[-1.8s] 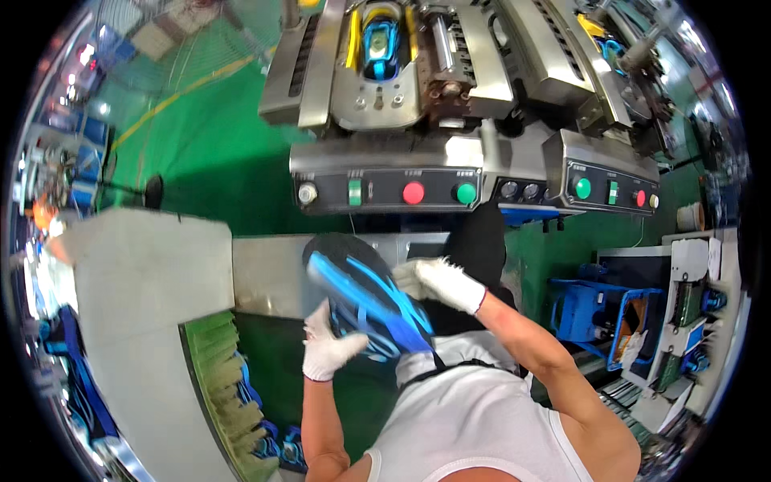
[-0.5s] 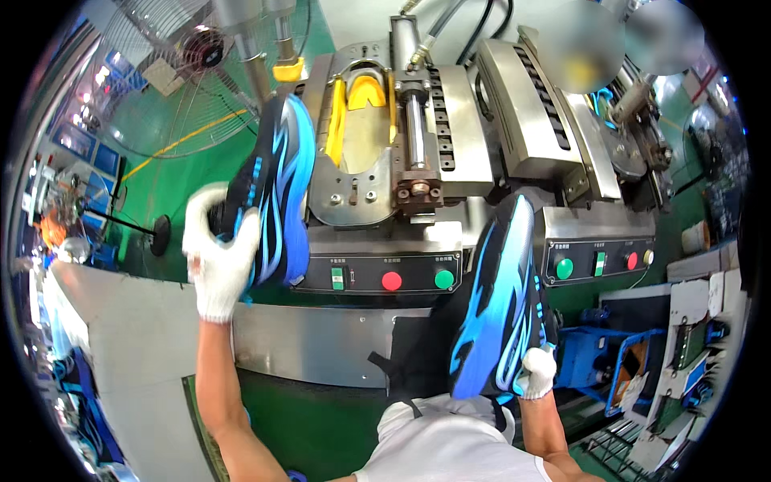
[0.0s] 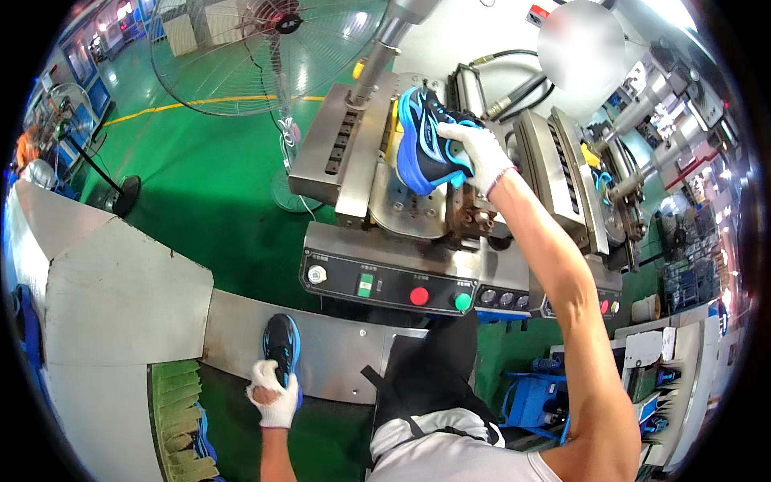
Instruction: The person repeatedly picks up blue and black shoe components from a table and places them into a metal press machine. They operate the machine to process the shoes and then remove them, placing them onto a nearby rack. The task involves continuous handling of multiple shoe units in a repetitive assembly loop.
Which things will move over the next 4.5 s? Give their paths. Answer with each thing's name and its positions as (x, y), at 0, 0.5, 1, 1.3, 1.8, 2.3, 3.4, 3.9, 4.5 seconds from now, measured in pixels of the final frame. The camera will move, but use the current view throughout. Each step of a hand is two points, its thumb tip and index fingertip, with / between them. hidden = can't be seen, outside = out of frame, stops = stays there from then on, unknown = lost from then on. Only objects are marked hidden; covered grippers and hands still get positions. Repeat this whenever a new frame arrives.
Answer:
blue and black sneaker: (431, 139) (418, 150) (516, 137) stops
blue and black sneaker: (282, 353) (282, 355) (319, 372) (342, 374) (489, 385) (565, 397) hidden hidden hidden
left hand: (288, 378)/(273, 366) (294, 390)/(278, 376) (325, 393)/(298, 372) (316, 369)/(313, 364) (419, 334)/(418, 343) (568, 446)/(590, 435) (501, 400)/(502, 386) (333, 399)/(327, 392) outside
right hand: (442, 127)/(444, 130) (407, 142)/(419, 141) (422, 307)/(439, 255) (422, 331)/(438, 289) (474, 420)/(482, 373) (519, 430)/(527, 422) unknown

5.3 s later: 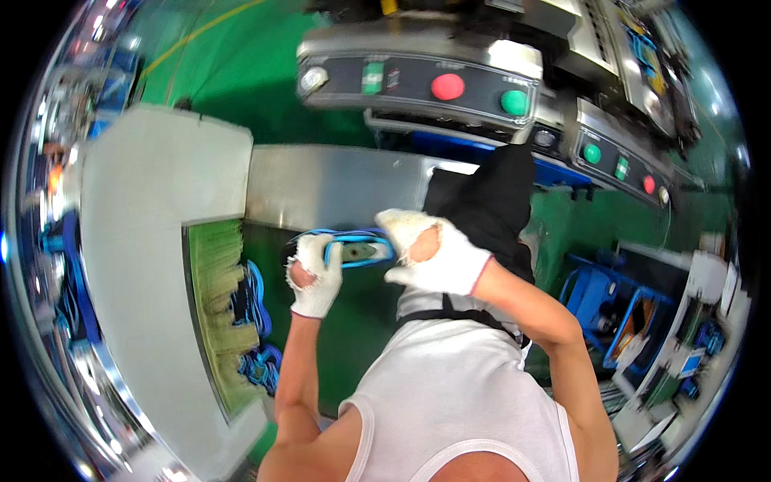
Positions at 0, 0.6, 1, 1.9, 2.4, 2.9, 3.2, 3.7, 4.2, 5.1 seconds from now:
blue and black sneaker: (642, 54) (642, 54) (621, 41) (613, 189) (490, 206) (486, 201) (487, 202) (496, 206) (517, 216) (654, 392)
blue and black sneaker: (347, 248) (626, 255) (616, 253) (670, 212) (642, 46) (623, 40) (626, 38) (659, 37) stops
left hand: (335, 246)/(331, 242) (650, 132)/(664, 95) (630, 31)/(614, 4) (604, 182)/(626, 179) (481, 226)/(508, 223) (467, 226)/(495, 225) (473, 229)/(497, 223) (485, 237)/(508, 217) (539, 170)/(527, 181) (524, 227)/(529, 224)
right hand: (395, 264)/(391, 220) (589, 277)/(588, 262) (584, 291)/(577, 294) (653, 243)/(658, 241) (642, 38)/(653, 48) (623, 40)/(625, 36) (620, 37)/(628, 36) (535, 143)/(562, 112) (496, 256)/(537, 214) (648, 407)/(650, 403)

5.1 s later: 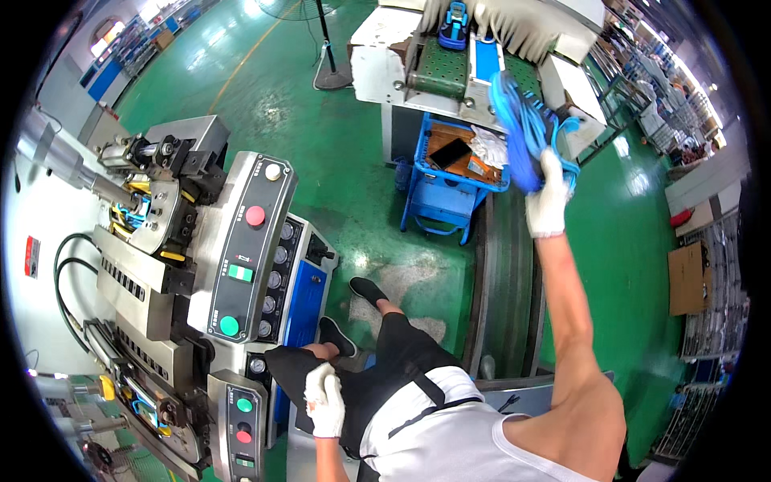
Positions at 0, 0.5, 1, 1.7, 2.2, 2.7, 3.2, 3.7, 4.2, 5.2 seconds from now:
blue and black sneaker: (151, 412) (151, 412) (151, 412) (151, 412) (151, 412) (151, 412) (151, 412) (155, 400) (129, 425) outside
blue and black sneaker: hidden hidden outside outside outside outside (301, 464) (326, 334) (292, 365) (147, 378)
left hand: (327, 378)/(327, 368) (343, 385)/(338, 379) (337, 416)/(331, 411) outside outside outside outside (149, 392)/(135, 402) (126, 429)/(117, 435) outside

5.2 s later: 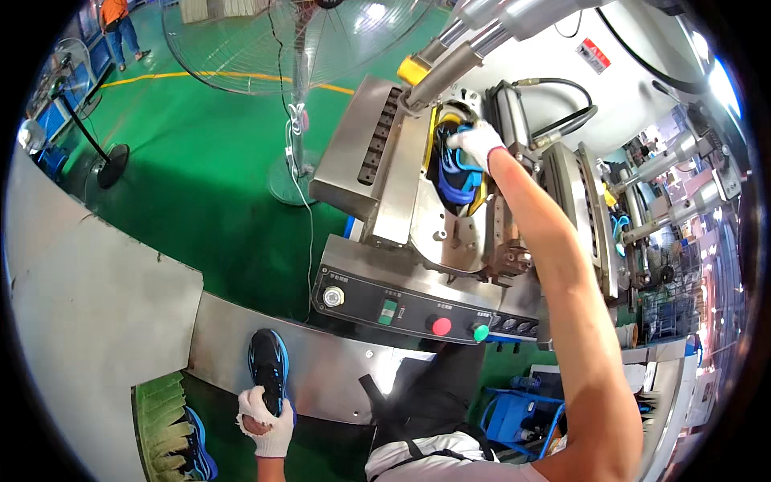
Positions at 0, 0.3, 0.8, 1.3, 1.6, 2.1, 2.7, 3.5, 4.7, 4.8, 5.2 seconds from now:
blue and black sneaker: (269, 368) (267, 374) (281, 389) (327, 392) (433, 412) (538, 396) (620, 419) (641, 401) stops
blue and black sneaker: (455, 163) (438, 159) (482, 133) stops
blue and black sneaker: hidden hidden outside hidden hidden hidden hidden hidden outside outside (301, 462)
left hand: (280, 404)/(259, 391) (282, 409)/(259, 396) (304, 401)/(271, 391) (302, 382)/(301, 374) (385, 376)/(384, 370) (544, 433)/(543, 428) (533, 430)/(553, 419) (483, 399)/(485, 391) outside outside (269, 459)/(260, 455)
right hand: (444, 140)/(457, 133) (430, 143)/(442, 141) (450, 328)/(470, 275) (446, 373)/(470, 331) (455, 450)/(458, 399) (499, 438)/(507, 418) (611, 424)/(608, 427) (555, 396)/(555, 391) (432, 350)/(432, 338) (434, 350)/(434, 337) (427, 365)/(427, 346)

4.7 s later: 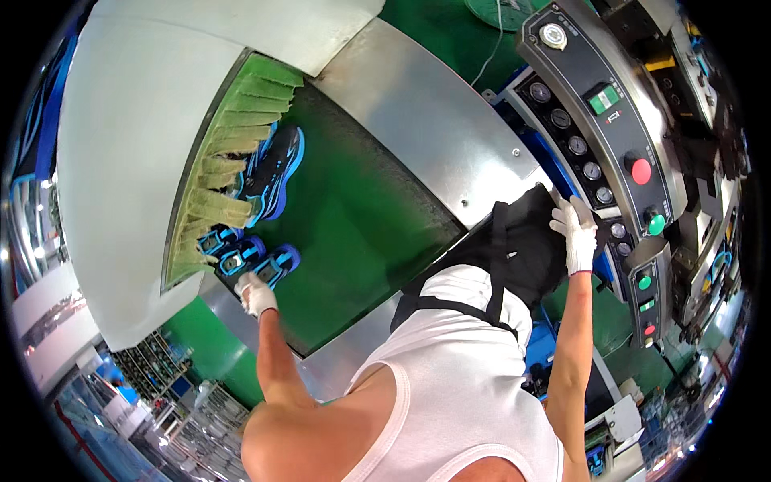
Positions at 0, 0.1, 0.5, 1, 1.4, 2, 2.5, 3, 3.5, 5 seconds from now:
blue and black sneaker: (720, 265) (720, 265) (720, 265) (720, 265) (720, 265) (713, 243) (692, 344) (579, 262) (582, 261) outside
blue and black sneaker: (275, 268) (287, 255) (379, 207) (671, 345) (607, 371) (593, 350) (647, 370) (720, 262) (714, 243) (736, 280)
left hand: (252, 274)/(252, 279) (266, 261)/(266, 264) (342, 196)/(335, 188) (604, 315)/(621, 310) (715, 276)/(728, 254) (731, 243)/(738, 239) (696, 337)/(699, 342) (559, 267)/(577, 280) (560, 262)/(579, 273) (531, 479)/outside
right hand: (568, 203)/(570, 198) (569, 205)/(571, 200) (556, 212)/(564, 199) (585, 305)/(609, 289) (568, 366)/(566, 355) (557, 355)/(550, 347) (622, 377)/(621, 376) (723, 260)/(720, 273) (714, 241)/(715, 246) (519, 465)/(527, 461)

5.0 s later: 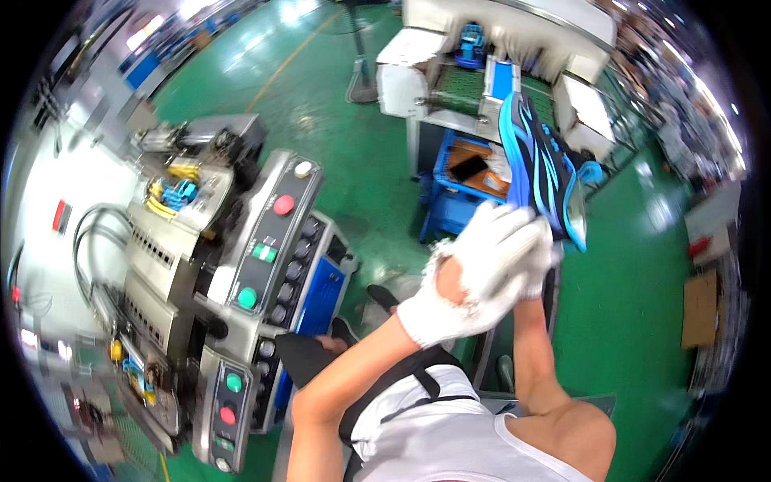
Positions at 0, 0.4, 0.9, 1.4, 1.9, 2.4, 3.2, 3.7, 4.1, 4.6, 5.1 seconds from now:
blue and black sneaker: (542, 169) (548, 106) hidden hidden hidden hidden hidden hidden hidden hidden hidden
blue and black sneaker: (135, 376) (135, 376) (135, 376) (135, 376) (135, 376) (135, 376) (161, 369) (211, 472) outside stops
blue and black sneaker: outside outside outside outside outside (270, 468) (302, 342) (245, 357) (141, 376) (167, 348) (142, 379)
left hand: (515, 279)/(539, 228) (385, 350)/(383, 335) (343, 380)/(335, 369) outside outside (288, 458)/(258, 448) (144, 356)/(131, 361) outside outside outside (320, 479)/outside
right hand: (539, 221)/(532, 201) (538, 110)/(548, 111) (545, 104)/(540, 111) (385, 274)/(387, 261) (352, 301)/(349, 285) (286, 419)/(293, 440) (346, 344)/(325, 328) (279, 364)/(264, 345) (133, 375)/(133, 367) (158, 356)/(154, 337) (161, 401)/(150, 372)

